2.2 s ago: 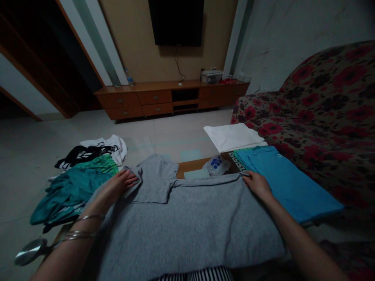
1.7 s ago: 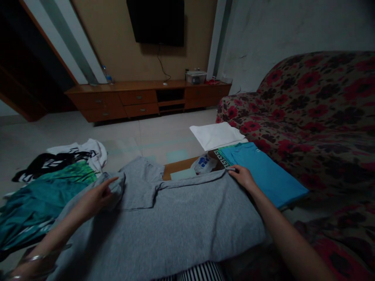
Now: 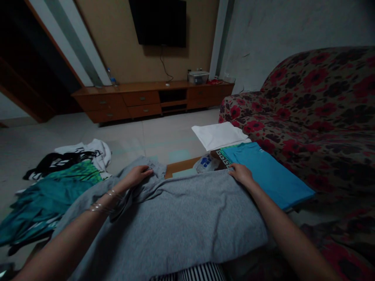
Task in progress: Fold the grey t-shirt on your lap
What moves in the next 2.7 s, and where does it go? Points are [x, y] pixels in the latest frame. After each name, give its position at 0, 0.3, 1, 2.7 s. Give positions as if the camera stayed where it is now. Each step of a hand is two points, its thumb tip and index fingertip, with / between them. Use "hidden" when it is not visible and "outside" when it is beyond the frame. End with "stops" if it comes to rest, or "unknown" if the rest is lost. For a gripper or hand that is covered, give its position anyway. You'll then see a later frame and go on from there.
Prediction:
grey t-shirt: [173, 217] [173, 224] [174, 228] [172, 223]
left hand: [154, 172]/[149, 175] [138, 184]/[141, 180] [106, 185]/[109, 181] [98, 193]/[93, 197]

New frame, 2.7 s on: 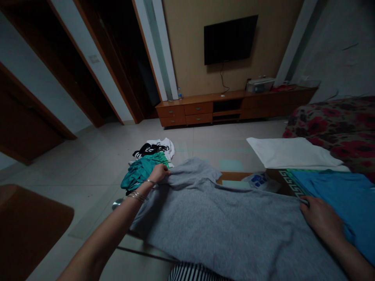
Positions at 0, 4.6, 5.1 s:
grey t-shirt: [220, 222] [215, 266] outside
left hand: [170, 173]/[167, 175] [112, 274]/[112, 259] [135, 233]/[135, 224]
right hand: [301, 203]/[300, 199] outside [240, 236]/[235, 229]

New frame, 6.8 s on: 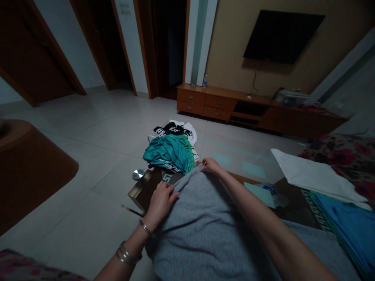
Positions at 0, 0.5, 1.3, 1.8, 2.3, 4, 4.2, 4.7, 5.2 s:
grey t-shirt: [217, 238] [214, 225] [212, 219] [219, 217] [234, 236] [240, 211] [244, 213] [245, 215] [248, 218]
left hand: [178, 194]/[175, 195] [176, 175]/[172, 179] [177, 167]/[172, 168] [180, 166]/[175, 166] [179, 168]/[174, 168] [184, 158]/[181, 158] [184, 159]/[180, 159] [181, 159]/[177, 161] [182, 157]/[180, 158]
right hand: [201, 171]/[202, 167] [208, 149]/[207, 142] [294, 217]/[287, 212] outside outside [342, 271]/[344, 270] [346, 272]/[353, 262] [178, 216]/[176, 213] [166, 232]/[164, 231]

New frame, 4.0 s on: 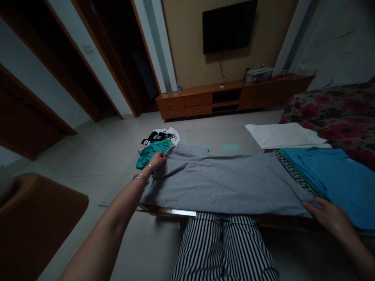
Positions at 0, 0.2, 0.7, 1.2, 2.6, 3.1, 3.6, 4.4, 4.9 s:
grey t-shirt: [220, 183] [222, 184] [223, 185] [224, 186] [211, 182] [208, 182] [211, 198] [216, 195] [219, 192]
left hand: [167, 158]/[165, 159] [168, 159]/[164, 160] [166, 159]/[163, 162] [166, 158]/[165, 159] [151, 195]/[147, 199] [144, 189]/[141, 195] unknown
right hand: [304, 201]/[308, 201] [301, 199]/[307, 191] [169, 201]/[168, 200] [162, 215]/[161, 215] [308, 212]/[312, 204] [311, 207]/[315, 210] [333, 234]/[335, 228] [248, 169]/[247, 170] [253, 166]/[249, 167]

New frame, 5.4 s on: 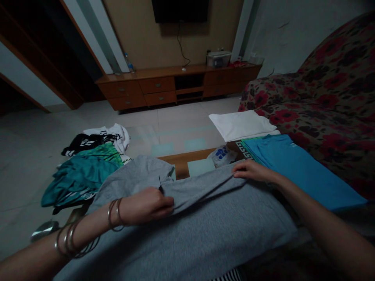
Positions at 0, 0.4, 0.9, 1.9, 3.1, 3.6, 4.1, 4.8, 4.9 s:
grey t-shirt: [185, 226] [185, 224] [182, 222] [182, 217] hidden [174, 278] [181, 193] [188, 183] [187, 185]
left hand: [171, 205]/[164, 209] [166, 184]/[164, 188] [163, 189]/[161, 189] [166, 183]/[162, 181] unknown
right hand: [233, 175]/[232, 178] [241, 168]/[242, 170] [241, 164]/[237, 160] [240, 160]/[242, 158] unknown

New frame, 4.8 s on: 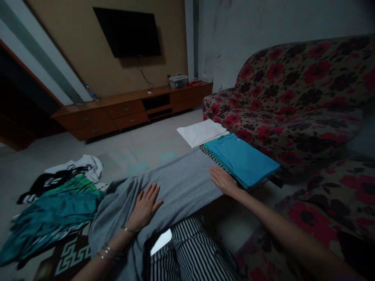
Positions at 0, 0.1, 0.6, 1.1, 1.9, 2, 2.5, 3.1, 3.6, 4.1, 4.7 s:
grey t-shirt: [164, 191] [164, 193] [165, 209] [157, 226] [145, 220] [148, 218] [149, 214] [162, 209] [150, 209] [152, 207] [157, 202]
left hand: [162, 201]/[160, 188] [163, 203]/[161, 190] [149, 249]/[151, 230] outside outside outside [79, 266]/[90, 251] [96, 264]/[98, 260] [64, 244]/[60, 252] [66, 237]/[70, 234] [101, 193]/[107, 183]
right hand: [212, 179]/[209, 171] [212, 179]/[210, 171] [201, 195]/[196, 191] [85, 230]/[85, 232] [100, 198]/[106, 197] [99, 205]/[102, 200] [135, 182]/[137, 181] [145, 189]/[142, 177] [98, 170]/[100, 170] [130, 184]/[120, 186] [124, 192]/[114, 187]

